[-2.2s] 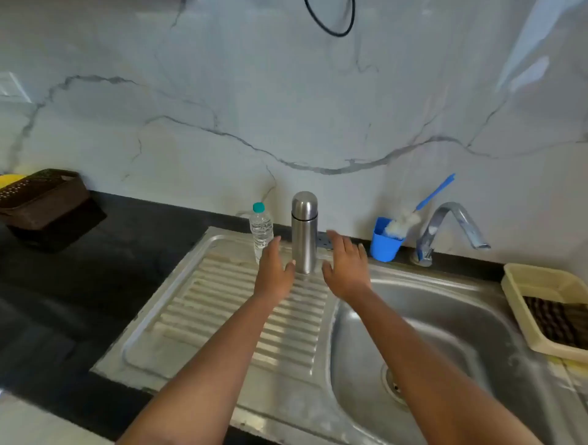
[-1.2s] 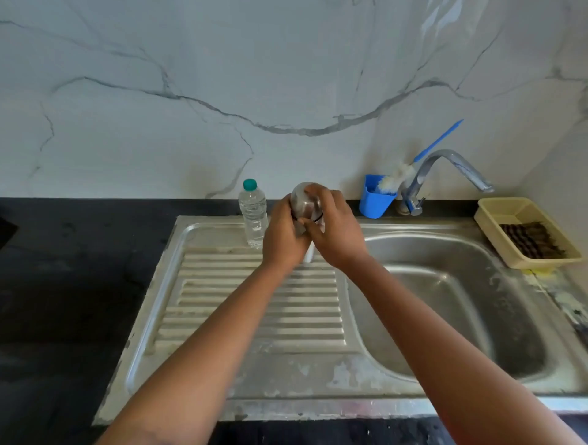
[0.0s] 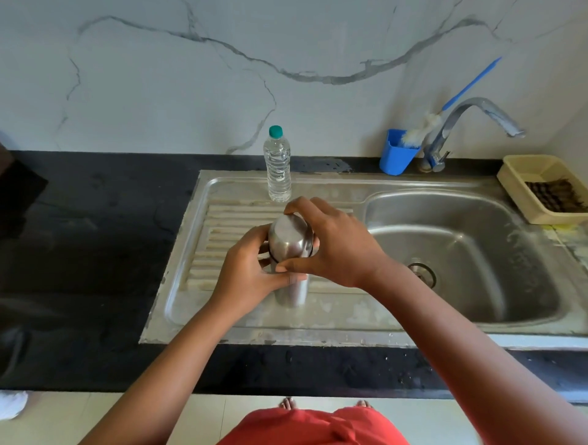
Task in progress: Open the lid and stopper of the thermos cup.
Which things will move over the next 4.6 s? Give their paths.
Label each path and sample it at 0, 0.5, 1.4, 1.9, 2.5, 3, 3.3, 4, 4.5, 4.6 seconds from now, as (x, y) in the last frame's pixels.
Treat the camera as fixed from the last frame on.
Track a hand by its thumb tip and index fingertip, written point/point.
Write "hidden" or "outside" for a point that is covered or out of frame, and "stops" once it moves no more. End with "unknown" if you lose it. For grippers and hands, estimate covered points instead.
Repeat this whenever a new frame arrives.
steel thermos cup lid: (290, 239) (282, 234) (281, 246) (283, 242) (284, 245) (295, 202) (341, 264) (337, 303) stops
left hand: (303, 274)/(286, 235) (318, 261)/(296, 230) (313, 275)/(297, 240) (311, 274)/(294, 237) stops
right hand: (278, 266)/(286, 213) (256, 249)/(297, 227) (271, 242)/(269, 220) (272, 245)/(278, 222) (287, 246)/(263, 223) (285, 216)/(287, 173) (334, 273)/(346, 251) (330, 331)/(340, 291) (257, 242)/(294, 228) (262, 244)/(299, 231)

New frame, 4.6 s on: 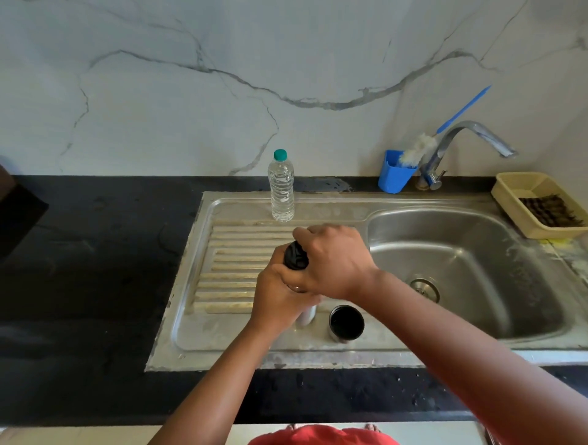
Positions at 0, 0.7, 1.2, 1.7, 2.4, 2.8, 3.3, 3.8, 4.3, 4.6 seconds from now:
stainless steel thermos body: (306, 310) (304, 295) (303, 296) (303, 295) (302, 294) (303, 290) (303, 287) stops
steel thermos cup lid: (346, 323) (346, 323) (346, 323) (346, 323) (346, 323) (346, 323) (346, 323) (346, 323) (340, 318) (340, 294)
black thermos stopper: (297, 256) (302, 267) (301, 266) (300, 266) (300, 260) (304, 244) (329, 244) (329, 254) stops
right hand: (275, 266)/(312, 253) (309, 267)/(275, 269) (313, 269)/(279, 263) (309, 272)/(275, 263) (296, 287)/(269, 242) (304, 261)/(279, 233) (327, 257)/(322, 233) (328, 271)/(323, 239) (325, 345)/(326, 299) (334, 304)/(342, 280)

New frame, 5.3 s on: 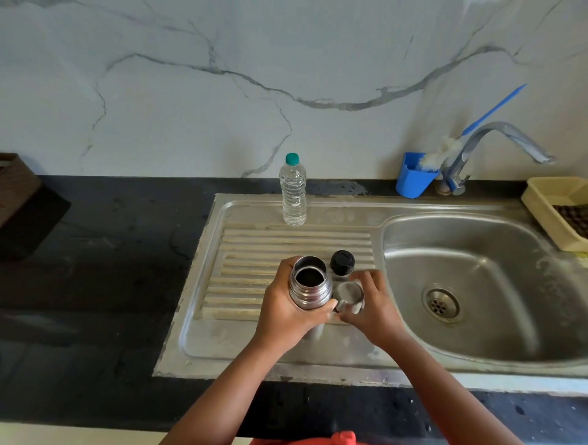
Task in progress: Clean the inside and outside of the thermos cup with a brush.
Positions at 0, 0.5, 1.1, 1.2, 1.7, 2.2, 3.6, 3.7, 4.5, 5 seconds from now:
stainless steel thermos body: (311, 299) (309, 302) (334, 285) (357, 280) (438, 295) (456, 315) (458, 326) (458, 325) (452, 324) (450, 327)
left hand: (332, 305)/(313, 267) (327, 335)/(289, 262) (334, 330)/(322, 282) (357, 328)/(345, 276) (435, 336)/(417, 283) (461, 351)/(436, 297) (473, 354)/(442, 303) (472, 353)/(442, 303) (469, 349)/(436, 304) (478, 335)/(436, 296)
right hand: (339, 315)/(350, 281) (301, 328)/(307, 277) (322, 326)/(334, 284) (342, 320)/(353, 278) (450, 288)/(439, 274) (465, 300)/(455, 300) (469, 304)/(453, 314) (469, 303)/(453, 313) (464, 300)/(447, 314) (461, 300)/(445, 318)

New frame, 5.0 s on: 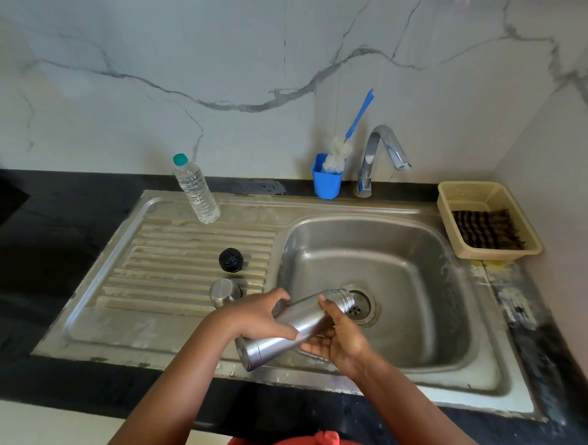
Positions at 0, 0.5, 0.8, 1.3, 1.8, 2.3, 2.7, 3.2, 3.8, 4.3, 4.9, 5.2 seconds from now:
stainless steel thermos body: (294, 327) (297, 315) (300, 309) (303, 254) (276, 244) (273, 247) (277, 245) (276, 250) (277, 254) (279, 247) (250, 198) (257, 202)
blue and white bottle brush: (343, 147) (343, 147) (343, 147) (343, 147) (346, 143) (346, 142) (361, 177) (357, 193) (359, 198) (366, 202) (372, 222) (372, 244)
left hand: (301, 335)/(292, 296) (306, 286)/(298, 279) (312, 275)/(305, 279) (319, 281)/(303, 238) (289, 248)/(268, 227) (284, 249)/(266, 228) (292, 244)/(269, 224) (287, 253)/(269, 231) (291, 254)/(270, 236) (296, 256)/(272, 227) (256, 216)/(257, 174) (263, 221)/(263, 179)
right hand: (314, 301)/(304, 318) (325, 289)/(314, 309) (331, 289)/(316, 307) (287, 251)/(318, 228) (346, 146)/(342, 133) (357, 138)/(351, 140) (359, 185)/(367, 174) (364, 211)/(366, 191) (365, 214)/(367, 198) (371, 215)/(373, 199) (373, 231)/(368, 226) (377, 253)/(363, 246)

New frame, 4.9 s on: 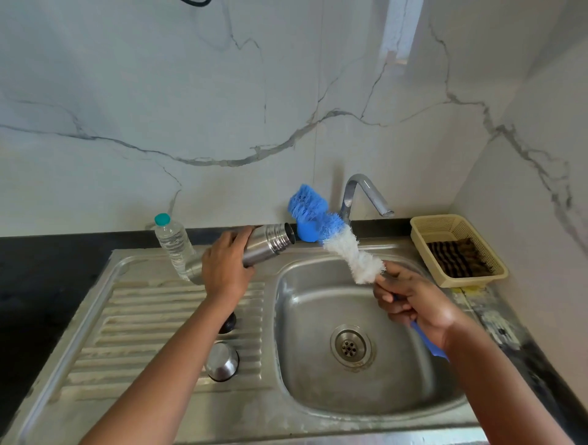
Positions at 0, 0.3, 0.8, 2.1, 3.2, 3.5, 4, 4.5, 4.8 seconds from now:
stainless steel thermos body: (243, 253) (249, 257) (256, 253) (289, 282) (302, 301) (331, 294) (317, 304) (325, 305) (311, 301)
blue and white bottle brush: (367, 268) (370, 289) (384, 274) (395, 318) (403, 328) (405, 325) (398, 312) (403, 321) (399, 322)
left hand: (249, 271)/(248, 229) (257, 275)/(254, 233) (249, 277)/(275, 244) (287, 306)/(311, 268) (298, 325)/(324, 282) (325, 319)/(357, 282) (318, 327)/(339, 286) (319, 329)/(345, 289) (305, 327)/(334, 286)
right hand: (375, 280)/(369, 276) (380, 300)/(365, 294) (421, 289)/(385, 266) (402, 323)/(409, 320) (415, 330)/(407, 328) (396, 328)/(403, 328) (413, 313)/(409, 316) (405, 329)/(404, 325) (416, 327)/(422, 333)

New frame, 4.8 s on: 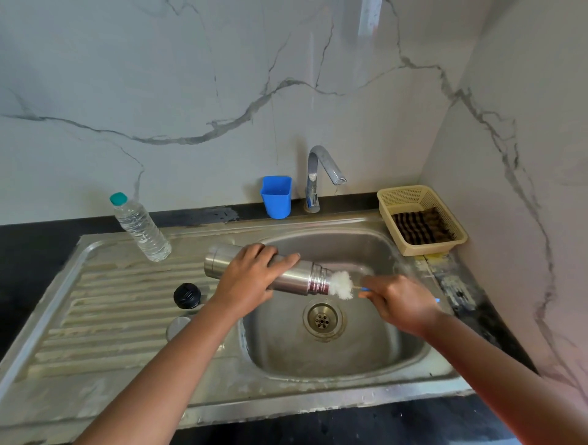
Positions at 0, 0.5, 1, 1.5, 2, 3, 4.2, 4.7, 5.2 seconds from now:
stainless steel thermos body: (267, 271) (260, 266) (262, 271) (248, 277) (249, 261) (228, 272) (220, 267) (231, 274) (216, 262)
blue and white bottle brush: (350, 286) (349, 278) (337, 286) (336, 294) (339, 288) (335, 283) (313, 268) (304, 273) (308, 277)
left hand: (263, 296)/(288, 256) (256, 288)/(283, 248) (259, 297)/(284, 255) (242, 303)/(268, 261) (244, 287)/(270, 247) (230, 298)/(253, 255) (224, 292)/(243, 246) (227, 294)/(250, 249) (212, 293)/(239, 247)
right hand: (368, 290)/(373, 296) (364, 282)/(369, 287) (343, 292)/(345, 293) (347, 290)/(353, 310) (348, 290)/(362, 308) (366, 287)/(359, 287) (334, 269)/(345, 277) (320, 272)/(329, 271) (323, 276)/(337, 282)

